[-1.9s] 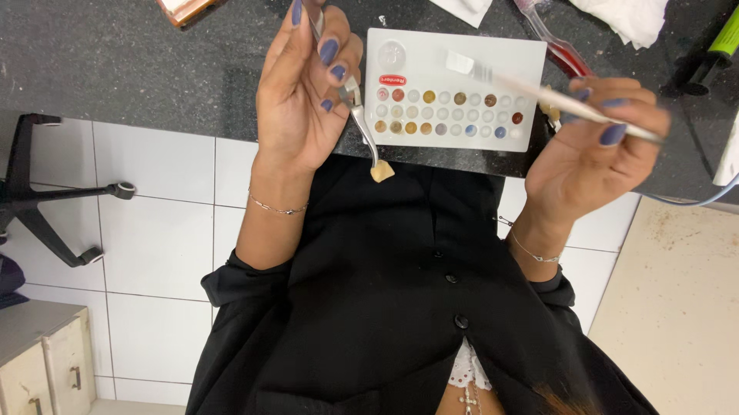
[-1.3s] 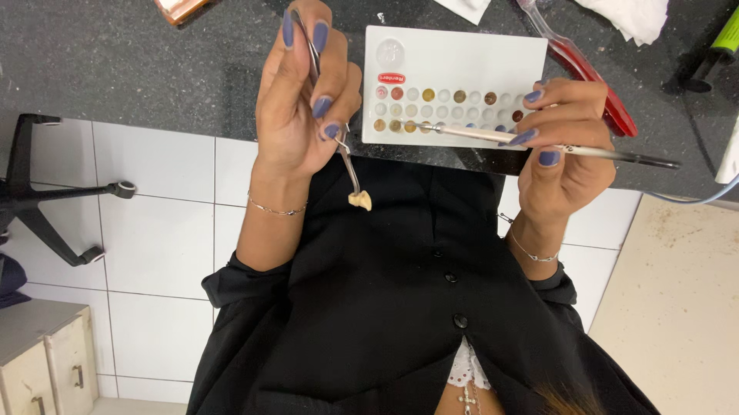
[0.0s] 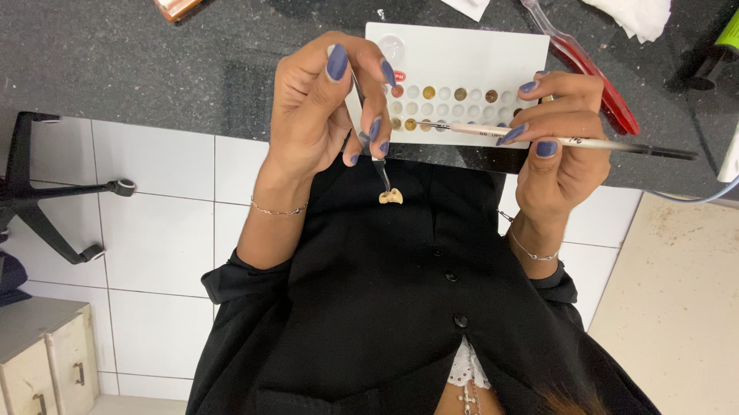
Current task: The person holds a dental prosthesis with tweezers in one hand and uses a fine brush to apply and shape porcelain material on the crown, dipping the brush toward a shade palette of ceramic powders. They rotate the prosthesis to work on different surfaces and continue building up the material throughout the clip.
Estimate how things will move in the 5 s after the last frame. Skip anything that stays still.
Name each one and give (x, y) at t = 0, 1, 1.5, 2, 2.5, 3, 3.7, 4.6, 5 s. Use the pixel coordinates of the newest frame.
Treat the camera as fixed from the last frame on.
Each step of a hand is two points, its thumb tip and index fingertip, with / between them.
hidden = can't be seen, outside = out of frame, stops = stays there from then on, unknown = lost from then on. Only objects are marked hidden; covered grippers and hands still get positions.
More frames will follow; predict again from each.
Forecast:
metal tweezers: (361, 121) (361, 119) (360, 119) (358, 114) (360, 115) (361, 115) (358, 110) (359, 103) (359, 103)
fine white brush with dark end: (554, 139) (556, 139) (555, 139) (582, 121) (565, 128) (560, 129) (571, 126) (566, 133) (565, 133)
left hand: (332, 61)/(382, 80) (331, 56)/(382, 79) (333, 57)/(385, 81) (333, 47)/(386, 75) (335, 51)/(386, 83) (337, 50)/(385, 86) (334, 32)/outside (330, 28)/outside (327, 30)/outside
right hand: (539, 144)/(521, 132) (546, 141)/(526, 130) (542, 145)/(525, 133) (596, 116)/(573, 114) (568, 124)/(548, 117) (559, 127)/(543, 119) (575, 127)/(586, 84) (573, 126)/(554, 114) (569, 129)/(552, 118)

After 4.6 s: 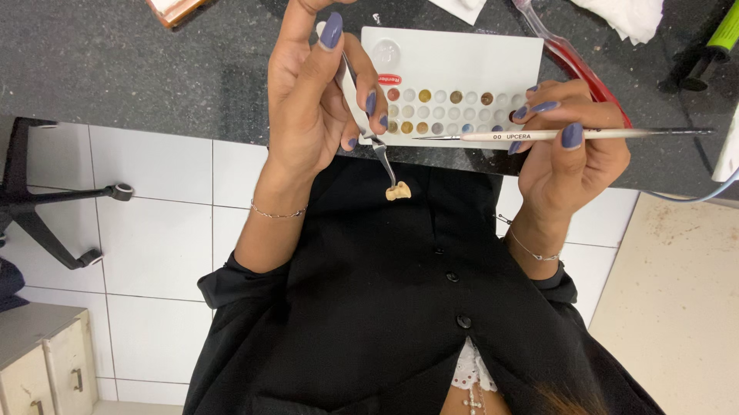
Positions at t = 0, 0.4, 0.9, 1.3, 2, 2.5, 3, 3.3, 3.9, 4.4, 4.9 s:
fine white brush with dark end: (561, 135) (560, 135) (557, 136) (559, 140) (602, 141) (598, 132) (584, 135) (580, 135) (580, 135) (576, 134) (620, 121)
left hand: (326, 33)/outside (323, 36)/outside (322, 35)/(369, 45) (321, 34)/(373, 52) (319, 34)/(372, 54) (322, 32)/(373, 55) (324, 32)/(374, 52) (323, 36)/(376, 55) (325, 35)/(375, 54) (340, 37)/(381, 51) (335, 31)/(380, 62)
right hand: (568, 129)/(549, 117) (564, 131)/(547, 121) (559, 130)/(544, 120) (566, 132)/(547, 123) (624, 150)/(581, 136) (647, 135)/(599, 130) (618, 134)/(572, 130) (610, 130)/(568, 128) (606, 130)/(567, 127) (604, 130)/(563, 128) (628, 178)/(626, 166)

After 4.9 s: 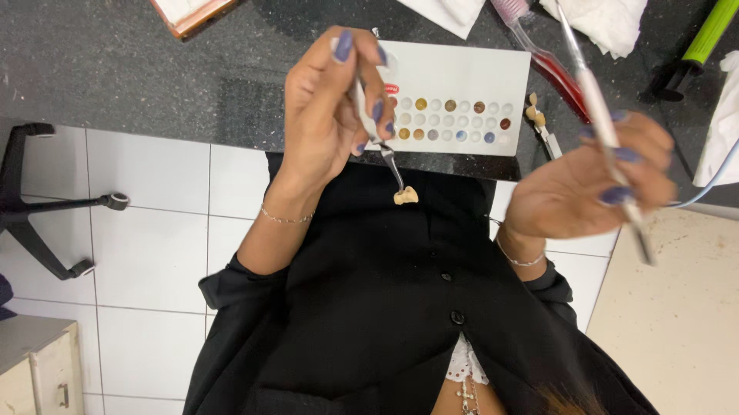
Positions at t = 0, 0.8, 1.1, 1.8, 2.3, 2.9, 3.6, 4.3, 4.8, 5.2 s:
metal tweezers: (367, 116) (364, 103) (362, 94) (363, 92) (362, 93) (362, 94) (361, 95) (361, 92) stops
ivory dental prosthesis: (405, 196) (413, 182) (417, 162) (417, 161) (417, 162) (415, 164) (413, 165) (414, 163) stops
fine white brush with dark end: (604, 129) (535, 139) (546, 148) (563, 192) (563, 197) (559, 200) (558, 201) (552, 197) (553, 193) (548, 190)
left hand: (336, 43)/(378, 73) (325, 31)/(364, 56) (318, 31)/(363, 33) (316, 27)/(361, 18) (316, 32)/(360, 20) (316, 30)/(359, 16) (316, 32)/(360, 21) (317, 29)/(361, 14) stops
right hand: (613, 183)/(611, 171) (552, 161)/(543, 142) (580, 184)/(554, 149) (550, 210)/(510, 185) (546, 214)/(507, 189) (546, 214)/(506, 194) (544, 216)/(505, 193) (541, 216)/(500, 194) (539, 206)/(499, 188) (534, 201)/(497, 181)

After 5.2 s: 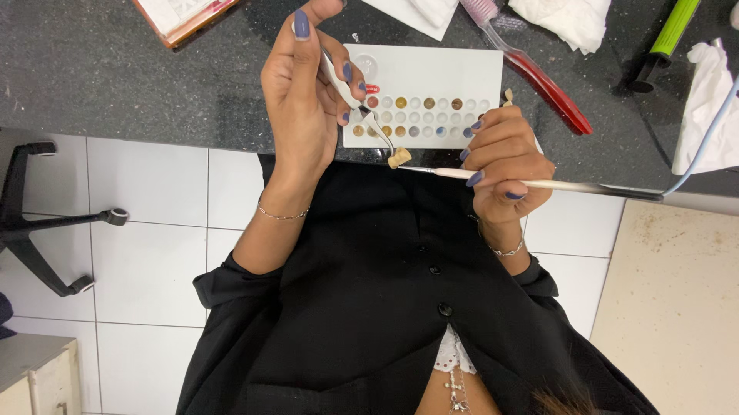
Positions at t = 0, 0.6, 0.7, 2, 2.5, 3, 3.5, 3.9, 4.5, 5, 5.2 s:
metal tweezers: (345, 92) (346, 92) (346, 92) (346, 96) (345, 97) (345, 95) (347, 95) (346, 95) (344, 98) (342, 111) (344, 118)
ivory dental prosthesis: (400, 158) (398, 159) (399, 158) (397, 163) (395, 164) (397, 163) (397, 163) (397, 162) (395, 167) (379, 183) (378, 191)
fine white brush with dark end: (530, 182) (534, 184) (534, 184) (536, 191) (532, 195) (532, 194) (529, 195) (530, 192) (549, 190) (524, 142) (523, 133)
left hand: (304, 32)/(343, 17) (301, 32)/(343, 20) (302, 32)/(343, 21) (305, 35)/(346, 25) (304, 34)/(345, 22) (305, 33)/(346, 21) (305, 33)/(347, 22) (306, 32)/(347, 22) (303, 35)/(346, 27) (306, 36)/(355, 47) (314, 42)/(363, 51)
right hand: (516, 193)/(482, 177) (520, 196)/(482, 182) (518, 197)/(482, 181) (519, 202)/(486, 182) (512, 210)/(482, 190) (513, 209)/(481, 186) (508, 210)/(478, 187) (508, 206)/(477, 185) (541, 209)/(506, 185) (519, 139)/(519, 127) (512, 123)/(523, 121)

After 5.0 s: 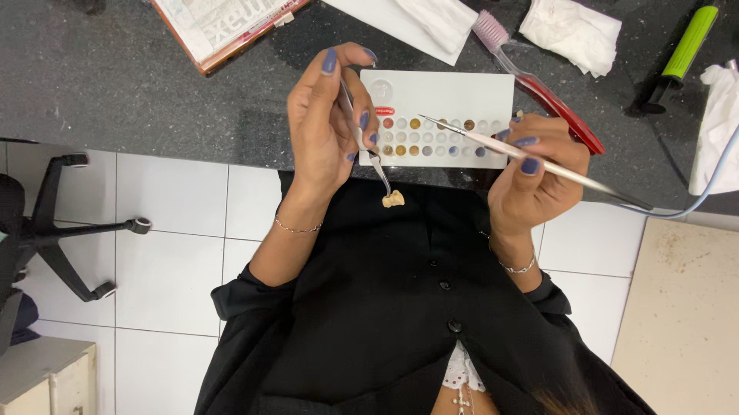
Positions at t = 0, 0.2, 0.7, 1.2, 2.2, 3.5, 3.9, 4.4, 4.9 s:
ivory dental prosthesis: (393, 199) (391, 207) (392, 205) (388, 204) (396, 190) (406, 183) stops
fine white brush with dark end: (536, 161) (536, 152) (522, 153) (501, 164) (517, 180) (557, 213) (552, 217) stops
left hand: (326, 62)/(371, 71) (334, 67)/(379, 75) (325, 64)/(372, 76) (319, 61)/(367, 77) (300, 64)/(345, 73) (315, 62)/(355, 62) (315, 62)/(358, 66) stops
right hand: (531, 158)/(531, 147) (524, 143)/(535, 141) (504, 148)/(493, 142) (479, 161)/(472, 158) (521, 189)/(508, 172) (537, 226)/(519, 200) (527, 229)/(510, 203) (538, 238)/(520, 206) (524, 235)/(501, 211)

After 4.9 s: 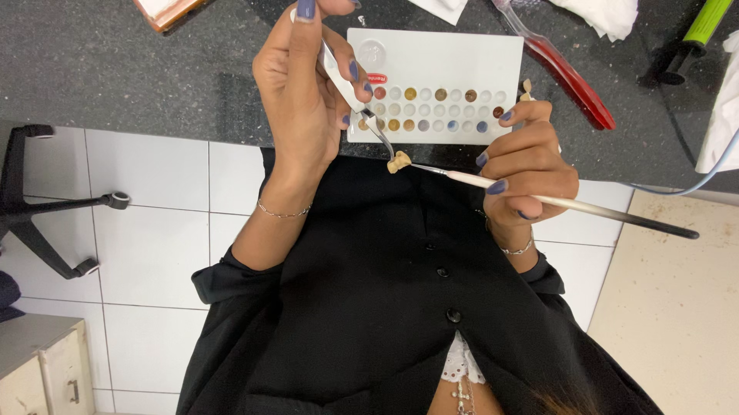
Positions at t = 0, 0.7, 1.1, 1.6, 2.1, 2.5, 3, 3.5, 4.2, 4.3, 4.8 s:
ivory dental prosthesis: (398, 161) (399, 163) (401, 163) (404, 164) (425, 144) (425, 146) (423, 149) stops
fine white brush with dark end: (553, 201) (562, 204) (556, 204) (555, 196) (554, 188) (587, 213) (586, 212) (585, 214) (583, 210) (584, 212) (578, 211)
left hand: (302, 18)/(351, 24) (303, 20)/(353, 27) (304, 22)/(355, 26) (304, 23)/(346, 6) (281, 26)/outside (286, 23)/(347, 8) (286, 23)/(353, 20) stops
right hand: (524, 216)/(499, 189) (534, 221)/(508, 192) (521, 220)/(497, 192) (542, 210)/(527, 182) (509, 182)/(499, 158) (516, 207)/(500, 174) (511, 205)/(498, 175) (509, 210)/(488, 179) (514, 209)/(490, 179) (509, 209)/(486, 182) (505, 209)/(482, 181)

